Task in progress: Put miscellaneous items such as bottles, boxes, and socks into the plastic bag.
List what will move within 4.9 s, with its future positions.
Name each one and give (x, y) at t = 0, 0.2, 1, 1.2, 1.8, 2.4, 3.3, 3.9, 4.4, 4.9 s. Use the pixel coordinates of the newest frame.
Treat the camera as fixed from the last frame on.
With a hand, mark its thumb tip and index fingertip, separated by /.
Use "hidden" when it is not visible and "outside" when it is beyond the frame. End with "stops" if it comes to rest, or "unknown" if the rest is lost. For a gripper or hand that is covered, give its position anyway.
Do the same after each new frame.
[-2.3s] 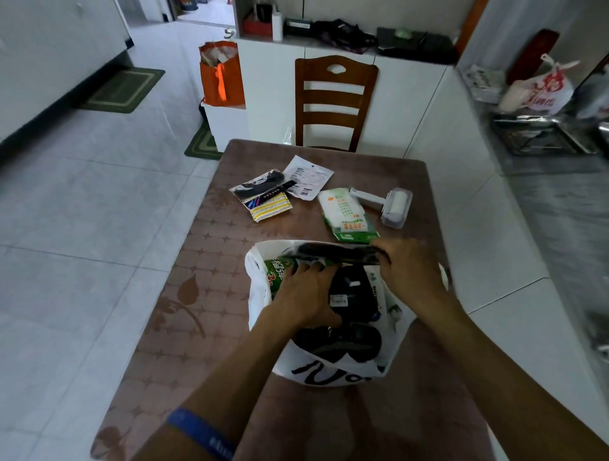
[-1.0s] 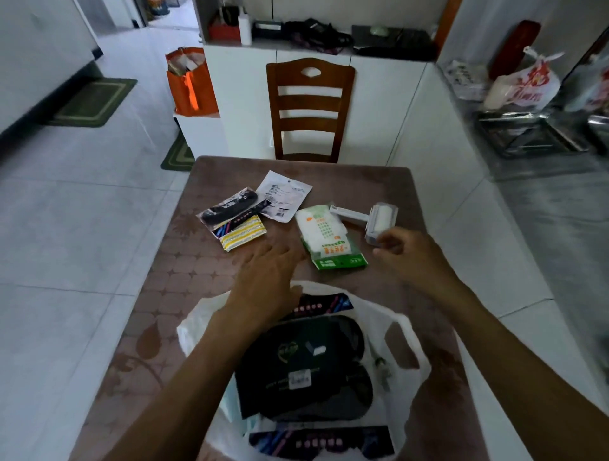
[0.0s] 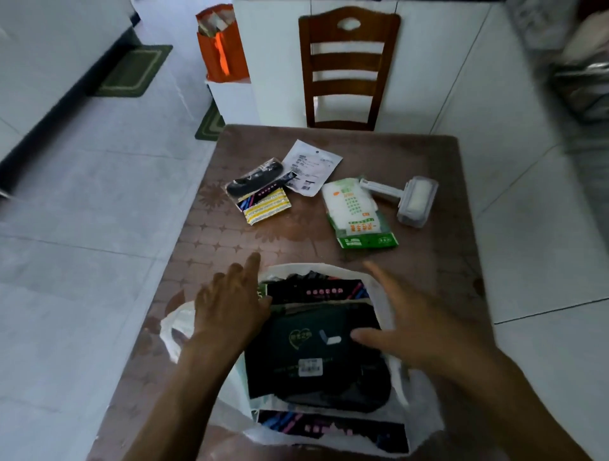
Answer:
white plastic bag: (304, 361) (322, 344) (243, 303) (247, 304) (240, 315) (245, 290) (289, 309) (353, 337) (349, 342) (349, 342)
dark green box: (303, 349) (303, 349) (161, 335) (161, 326) (181, 306) (181, 306) (252, 310) (353, 339) stops
yellow tape measure: (317, 285) (317, 285) (317, 285) (317, 285) (313, 289) (184, 362) (245, 387) (282, 403) stops
left hand: (275, 294)/(255, 252) (225, 313)/(196, 287) (92, 380)/(107, 368) (88, 377)/(100, 364) (151, 346)/(142, 332) outside (87, 353)/(82, 349) (223, 355)/(225, 339) (251, 225)/(254, 218) (257, 200)/(247, 183)
right hand: (348, 329)/(357, 268) (373, 323)/(358, 315) (188, 210)/(169, 215) (181, 211)/(173, 205) (311, 302)/(313, 288) (140, 427)/(158, 355) (321, 236)/(296, 227) (397, 284)/(405, 267) (318, 210)/(321, 200) (315, 207)/(316, 205)

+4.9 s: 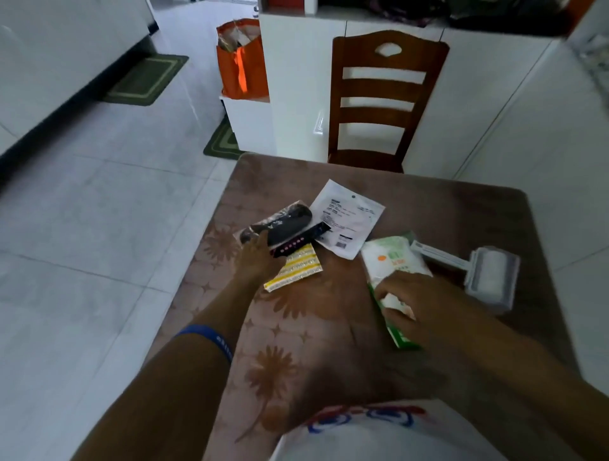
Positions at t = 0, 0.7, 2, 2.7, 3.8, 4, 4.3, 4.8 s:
white plastic bag: (381, 435) (381, 435) (381, 458) outside outside outside outside outside
dark green box: (390, 460) (390, 460) (390, 460) (390, 460) outside outside outside outside
packet of black socks: (284, 228) (352, 225) outside outside outside outside outside outside
green and white packet of disposable gloves: (398, 285) (398, 285) (398, 285) (398, 285) (398, 285) (398, 285) (398, 285) (416, 304)
left hand: (280, 261)/(267, 236) (298, 286)/(314, 286) outside outside outside outside outside (392, 444)/(400, 428)
right hand: (380, 309)/(376, 301) (410, 326)/(413, 272) outside outside outside outside outside (484, 405)/(483, 367)

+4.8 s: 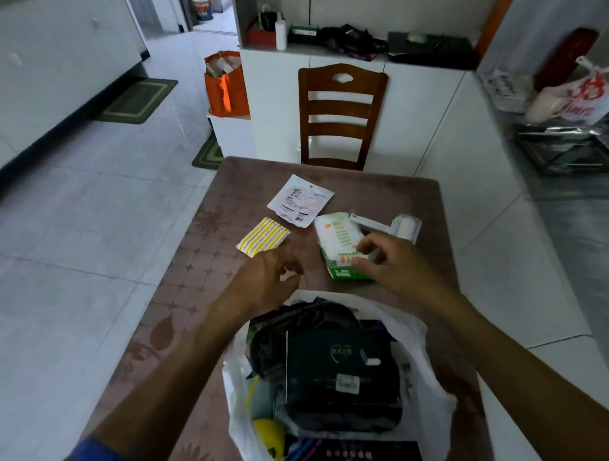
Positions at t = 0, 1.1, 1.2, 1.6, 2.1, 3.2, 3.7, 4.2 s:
white plastic bag: (335, 380) (335, 380) (335, 380) (335, 380) (326, 370) (320, 368) (326, 373) (324, 372)
dark green box: (339, 366) (339, 366) (339, 366) (339, 366) (339, 366) (336, 317) (333, 329) (327, 316)
green and white packet of disposable gloves: (343, 245) (361, 244) (360, 251) (335, 310) (325, 419) (337, 395) stops
left hand: (298, 276)/(305, 272) (298, 272)/(288, 265) (291, 279)/(288, 268) (285, 315)/(267, 261) (217, 403)/(226, 414) (347, 384)/(336, 318) (325, 377)/(328, 337) (200, 337)/(216, 326)
right hand: (349, 261)/(354, 249) (391, 205)/(379, 192) (409, 220)/(391, 195) (338, 305)/(348, 298) (330, 413)/(329, 404) (392, 311)/(405, 304) (428, 328)/(421, 302) (427, 320)/(432, 291)

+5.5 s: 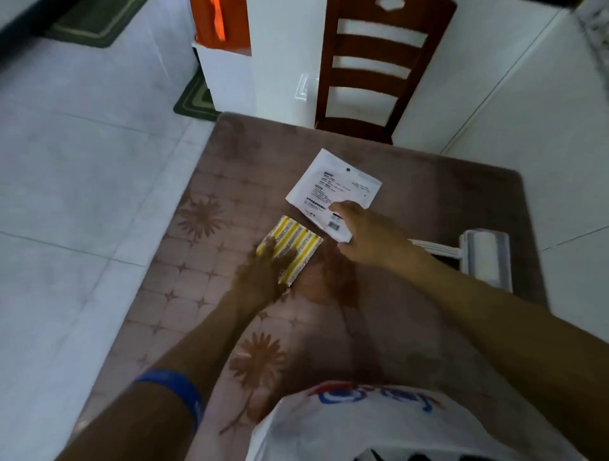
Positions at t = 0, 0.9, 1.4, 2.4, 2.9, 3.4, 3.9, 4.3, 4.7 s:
white plastic bag: (390, 428) (390, 428) (390, 428) (390, 428) (390, 428) (390, 428) outside outside outside
yellow striped scouring pad: (290, 249) (258, 289) outside outside stops
white pouch with pink round pad: (334, 193) outside hidden outside outside outside outside stops
left hand: (289, 286)/(293, 244) (221, 297)/(206, 253) outside outside outside outside outside unknown
right hand: (340, 244)/(334, 211) outside unknown

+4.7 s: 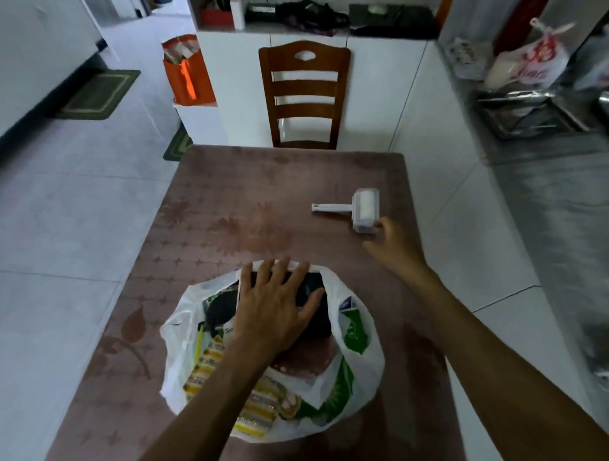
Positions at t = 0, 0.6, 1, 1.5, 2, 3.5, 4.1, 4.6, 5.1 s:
white plastic bag: (274, 352) (274, 352) (274, 352) (280, 353) (252, 364) (258, 358) (273, 349) (250, 332) (270, 255)
dark green box: (295, 302) (295, 282) (301, 288) (258, 335) (258, 335) (258, 335) (258, 335) (256, 327) (282, 230)
yellow striped scouring pad: (233, 390) (233, 390) (233, 390) (233, 390) (233, 390) (233, 390) (233, 390) (223, 346) (245, 259)
white pouch with pink round pad: (304, 361) (304, 361) (304, 361) (304, 361) (304, 361) (304, 361) (304, 361) (303, 344) (305, 269)
white lint roller with clear cover: (360, 209) (364, 208) (356, 210) (326, 232) (211, 300) (231, 295) (223, 303) (210, 275) (236, 208)
left hand: (317, 289)/(302, 265) (315, 290)/(304, 260) (312, 281)/(304, 258) (190, 341)/(161, 321) (132, 316)/(145, 318) (173, 296)/(182, 282) (215, 390)/(203, 318) (164, 229)/(174, 234) (201, 183)/(206, 186)
right hand: (363, 243)/(373, 226) (353, 217)/(384, 212) (356, 221)/(358, 225) (333, 262)/(351, 228) (237, 330)/(220, 279) (222, 308)/(250, 281) (344, 287)/(339, 299) (363, 223)/(345, 229) (362, 198)/(352, 197)

